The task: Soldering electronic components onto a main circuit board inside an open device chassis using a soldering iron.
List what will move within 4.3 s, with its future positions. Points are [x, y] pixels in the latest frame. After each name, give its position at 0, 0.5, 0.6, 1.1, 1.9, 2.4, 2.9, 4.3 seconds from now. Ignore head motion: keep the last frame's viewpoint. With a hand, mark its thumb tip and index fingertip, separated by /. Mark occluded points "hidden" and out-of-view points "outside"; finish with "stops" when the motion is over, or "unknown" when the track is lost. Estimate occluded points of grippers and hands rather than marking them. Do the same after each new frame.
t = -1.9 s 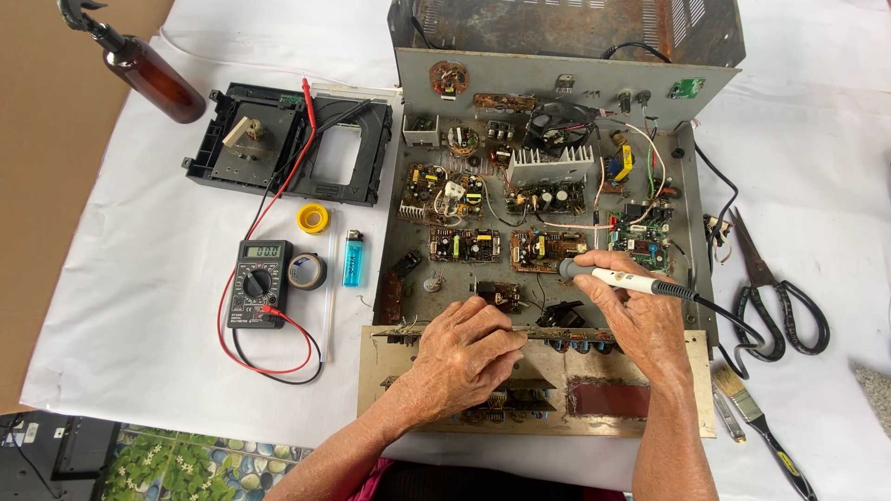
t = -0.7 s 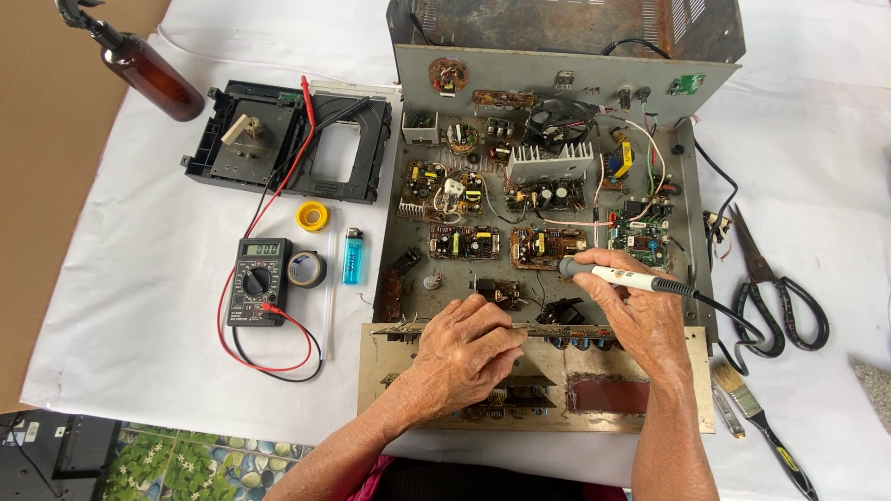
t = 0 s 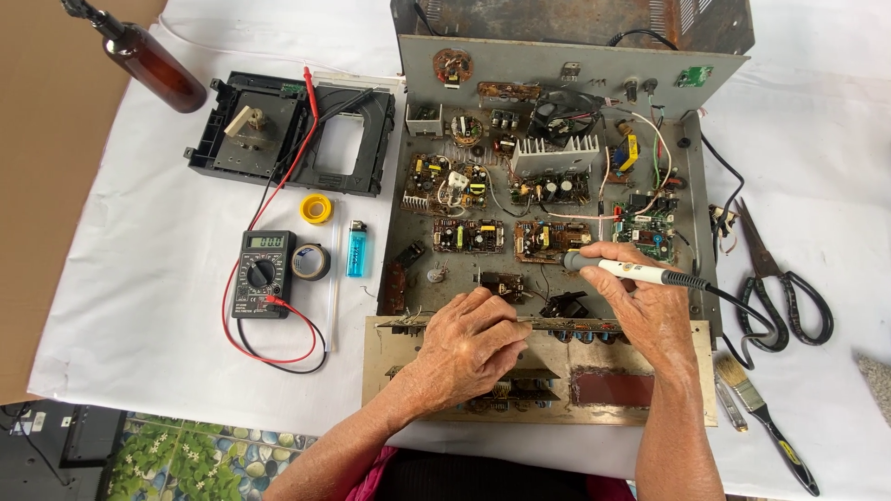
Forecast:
left hand: [524, 334]/[522, 336] [532, 346]/[538, 309] [537, 362]/[544, 311] [556, 379]/[550, 309] stops

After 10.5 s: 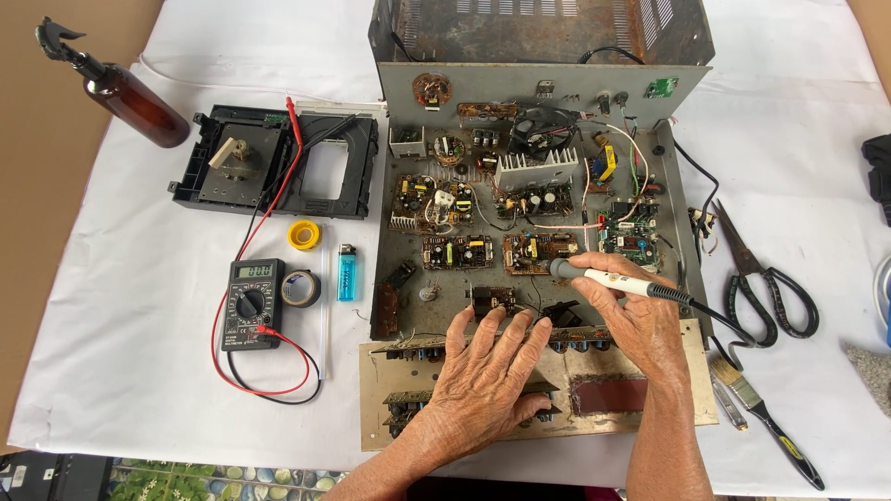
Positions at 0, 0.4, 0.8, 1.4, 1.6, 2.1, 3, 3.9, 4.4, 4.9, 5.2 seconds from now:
left hand: [547, 398]/[544, 322] [556, 404]/[544, 321] [577, 413]/[560, 326] stops

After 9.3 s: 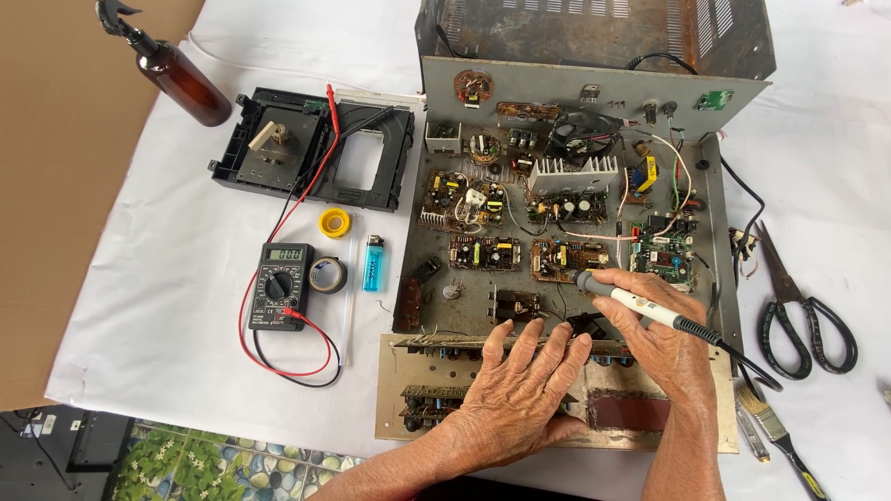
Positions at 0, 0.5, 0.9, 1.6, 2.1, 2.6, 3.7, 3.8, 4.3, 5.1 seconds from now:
white and gray soldering iron: [635, 301] [634, 300] [635, 300] [634, 300] [635, 299] [634, 299] [625, 301] [627, 299] [632, 300] [638, 242]
left hand: [587, 423]/[583, 338] [588, 424]/[584, 338] [590, 425]/[583, 338] [589, 424]/[584, 339] [591, 424]/[582, 339] [589, 425]/[582, 338] [587, 428]/[579, 339] [585, 428]/[578, 339] [589, 428]/[580, 339] [574, 439]/[577, 337]
right hand: [600, 299]/[597, 277] [599, 300]/[596, 276] [599, 300]/[596, 278] [599, 299]/[594, 277] [600, 298]/[596, 278] [601, 298]/[596, 277] [595, 301]/[589, 277] [596, 299]/[592, 274] [600, 298]/[595, 274] [595, 247]/[592, 227]

